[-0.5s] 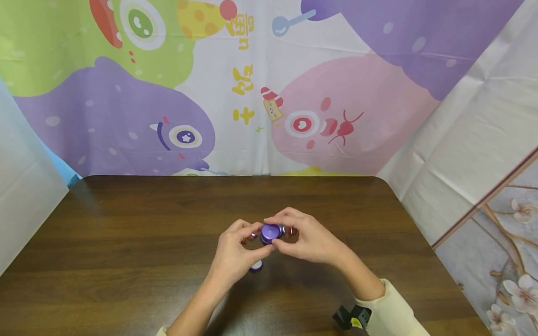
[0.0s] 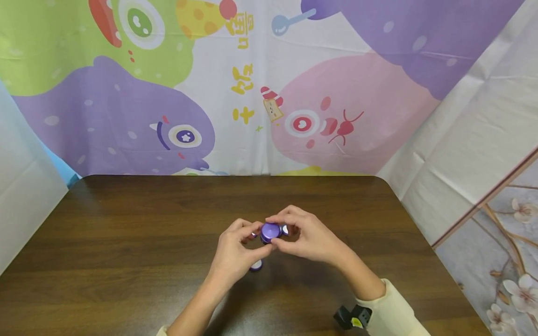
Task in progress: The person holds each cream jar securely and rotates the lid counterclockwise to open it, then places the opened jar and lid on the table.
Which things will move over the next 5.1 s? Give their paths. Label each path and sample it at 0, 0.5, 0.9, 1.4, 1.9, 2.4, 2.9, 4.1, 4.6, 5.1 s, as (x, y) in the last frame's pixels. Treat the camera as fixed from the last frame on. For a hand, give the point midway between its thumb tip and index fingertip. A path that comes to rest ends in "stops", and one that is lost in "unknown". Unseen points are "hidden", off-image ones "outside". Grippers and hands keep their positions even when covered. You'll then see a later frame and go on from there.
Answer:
purple jar lid: (270, 231) (269, 230) (269, 230) (271, 231) (272, 231) (272, 231) (272, 233) (275, 236) (276, 238) (278, 240)

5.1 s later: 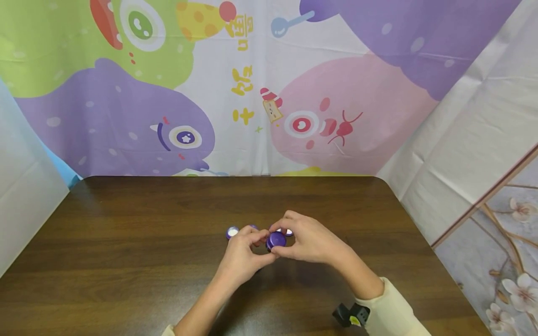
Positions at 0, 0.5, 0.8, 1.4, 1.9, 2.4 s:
purple jar lid: (277, 240) (289, 236) (296, 242) (294, 246) (293, 250) (294, 251)
right hand: (270, 239) (284, 237) (291, 238) (290, 242) (289, 246) (291, 248)

